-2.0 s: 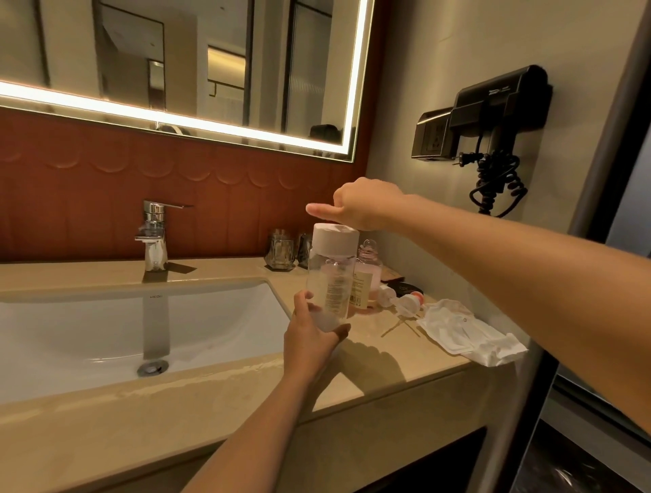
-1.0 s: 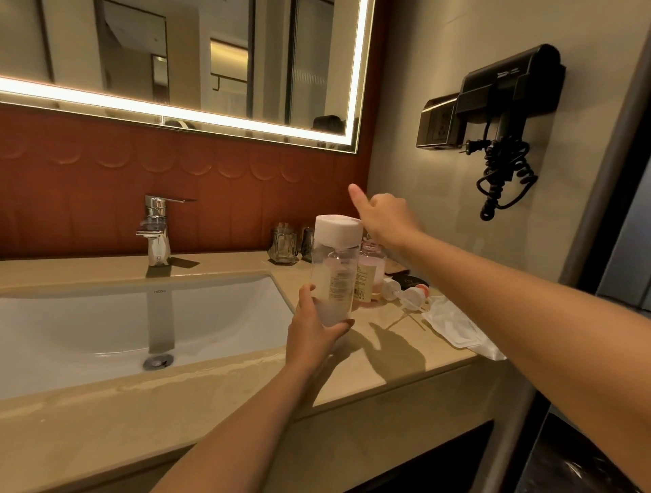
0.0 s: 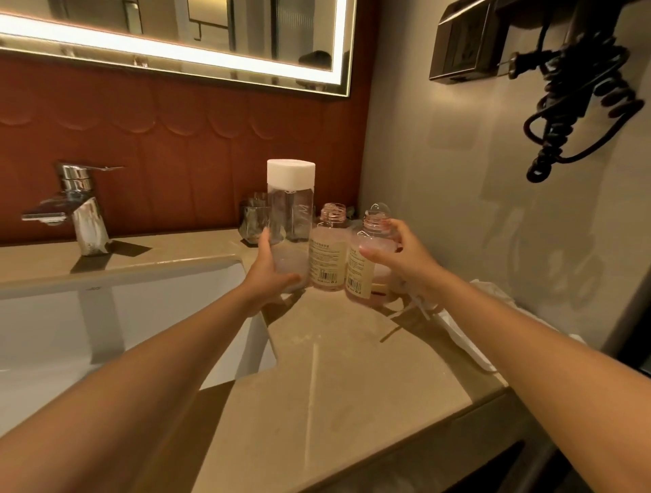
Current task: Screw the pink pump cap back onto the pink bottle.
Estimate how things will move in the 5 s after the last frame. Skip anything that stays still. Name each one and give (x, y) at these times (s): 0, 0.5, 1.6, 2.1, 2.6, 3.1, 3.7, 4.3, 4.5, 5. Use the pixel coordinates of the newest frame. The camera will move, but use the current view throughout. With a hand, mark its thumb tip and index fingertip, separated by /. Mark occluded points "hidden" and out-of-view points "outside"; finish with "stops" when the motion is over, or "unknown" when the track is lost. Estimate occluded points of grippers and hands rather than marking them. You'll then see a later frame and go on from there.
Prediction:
pink bottle: (370, 262) (353, 290) (327, 319) (323, 330) stops
pink pump cap: (394, 281) (394, 281) (396, 187) (371, 104) (319, 222) (314, 252) (321, 246) stops
left hand: (302, 278)/(269, 227) (351, 270)/(301, 222) (361, 334)/(314, 262) (356, 354)/(304, 279) (354, 351)/(301, 280) (355, 352)/(301, 285) (355, 350)/(302, 284) (355, 347)/(301, 283) stops
right hand: (359, 245)/(378, 222) (424, 224)/(420, 239) (376, 195)/(380, 172) (340, 122)/(365, 88) (297, 251)/(311, 217) (307, 260)/(356, 232) (297, 244)/(324, 226) (284, 267)/(336, 245) (282, 253)/(312, 238) (270, 261)/(311, 232)

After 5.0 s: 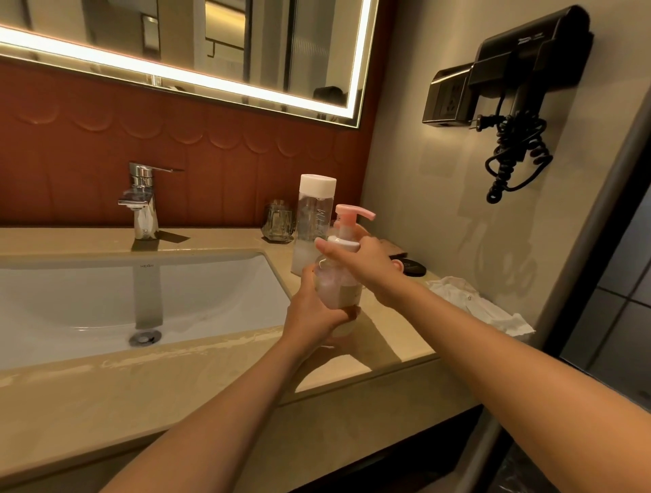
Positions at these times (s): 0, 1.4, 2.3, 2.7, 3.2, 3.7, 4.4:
pink bottle: (338, 293) (338, 291) (336, 291) (339, 292) (341, 293) (342, 293) (322, 272)
pink pump cap: (346, 230) (347, 228) (344, 226) (345, 228) (349, 230) (351, 230) (328, 217)
left hand: (360, 306)/(324, 261) (359, 307)/(323, 260) (361, 299)/(325, 262) (360, 310)/(329, 265) (362, 310)/(329, 263) (361, 312)/(329, 262) (340, 282)/(316, 247)
right hand: (313, 240)/(336, 226) (312, 232)/(319, 232) (301, 229)/(330, 230) (308, 244)/(317, 241) (317, 250)/(323, 237) (315, 243)/(331, 228) (385, 228)/(387, 237)

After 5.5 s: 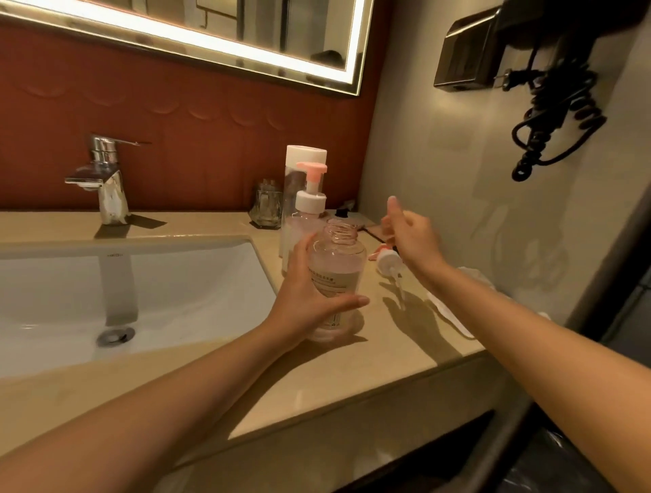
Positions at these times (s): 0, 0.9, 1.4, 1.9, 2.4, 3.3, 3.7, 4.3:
pink bottle: (335, 282) (340, 281) (332, 298) stops
pink pump cap: (388, 260) (381, 193) (378, 68) (329, 187) (330, 218) stops
left hand: (367, 293)/(325, 230) (367, 295)/(326, 237) (362, 315)/(321, 250) (360, 313)/(314, 251) (361, 312)/(314, 253) (360, 310)/(314, 252) (360, 312)/(315, 253) (357, 308)/(314, 251)
right hand: (391, 196)/(378, 229) (365, 190)/(384, 189) (349, 102)/(394, 86) (313, 206)/(343, 191) (314, 230)/(341, 210) (301, 223)/(328, 211) (306, 230)/(326, 211) (306, 223)/(326, 205)

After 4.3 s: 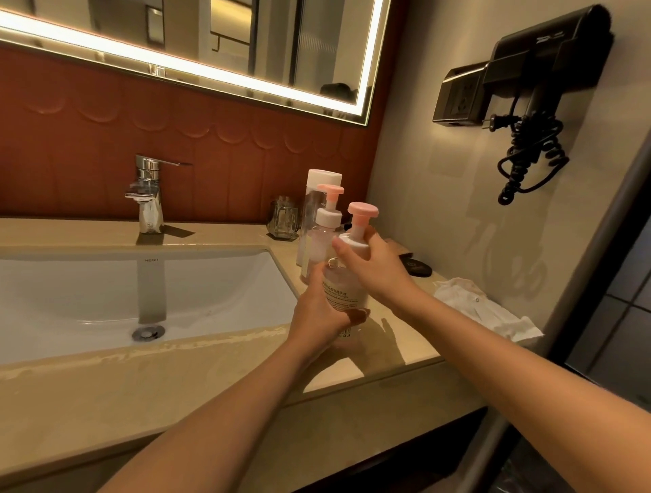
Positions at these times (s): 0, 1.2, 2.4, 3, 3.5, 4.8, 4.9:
right hand: (332, 235)/(345, 221) (342, 245)/(360, 230) (327, 241)/(347, 231) (322, 233)/(344, 230) (325, 224)/(323, 233) (321, 231)/(320, 231) (334, 224)/(341, 228)

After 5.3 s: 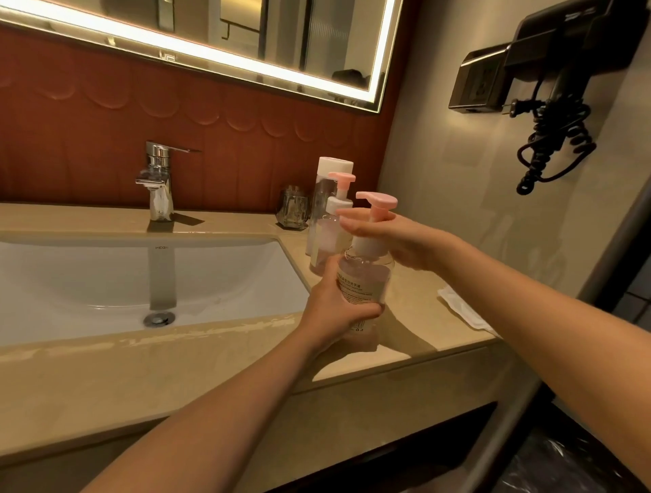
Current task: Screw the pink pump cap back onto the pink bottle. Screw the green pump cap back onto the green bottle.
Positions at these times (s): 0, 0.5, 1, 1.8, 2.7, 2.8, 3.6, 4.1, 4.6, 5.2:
pink bottle: (363, 288) (361, 289) (364, 288) (361, 287) (363, 277) (365, 274) (352, 270) hidden hidden hidden
pink pump cap: (375, 218) (374, 218) (378, 215) (376, 214) (377, 208) (378, 206) (367, 207) hidden hidden hidden
left hand: (384, 303)/(353, 252) (383, 302)/(350, 250) (386, 302)/(353, 252) (384, 302)/(351, 254) (372, 283)/(341, 247) (370, 279)/(344, 246) (115, 252)/(90, 231) outside outside outside
right hand: (337, 221)/(336, 208) (346, 209)/(356, 218) (354, 209)/(361, 215) (351, 215)/(355, 222) (359, 212)/(362, 212) (361, 209)/(365, 210) (187, 220)/(207, 218) outside outside outside

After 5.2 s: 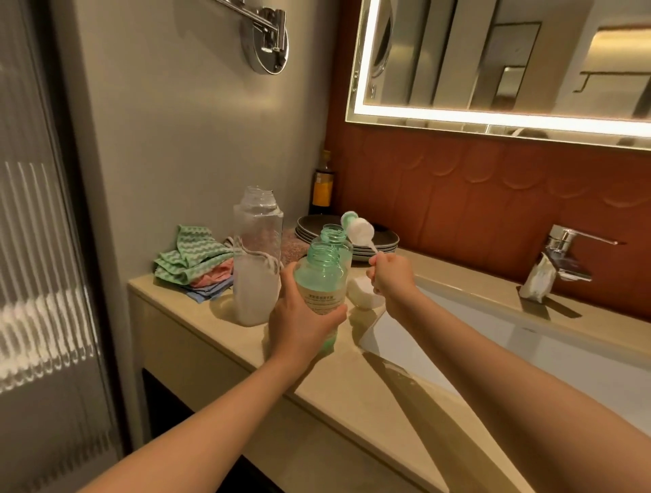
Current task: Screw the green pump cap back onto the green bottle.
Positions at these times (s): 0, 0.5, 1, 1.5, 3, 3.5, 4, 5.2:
green pump cap: (357, 229) (377, 269) (376, 290) (365, 268) (355, 202) (340, 219) (341, 231) (335, 234)
left hand: (348, 306)/(303, 261) (362, 318)/(318, 266) (361, 315)/(317, 266) (356, 312)/(315, 265) (357, 308)/(313, 261) (354, 308)/(312, 260) (352, 311)/(311, 263) (328, 284)/(322, 269)
right hand: (377, 259)/(366, 263) (386, 265)/(376, 265) (388, 280)/(381, 282) (365, 287)/(364, 295) (327, 213)/(335, 214) (317, 229)/(324, 228) (312, 228)/(333, 217) (313, 240)/(325, 236)

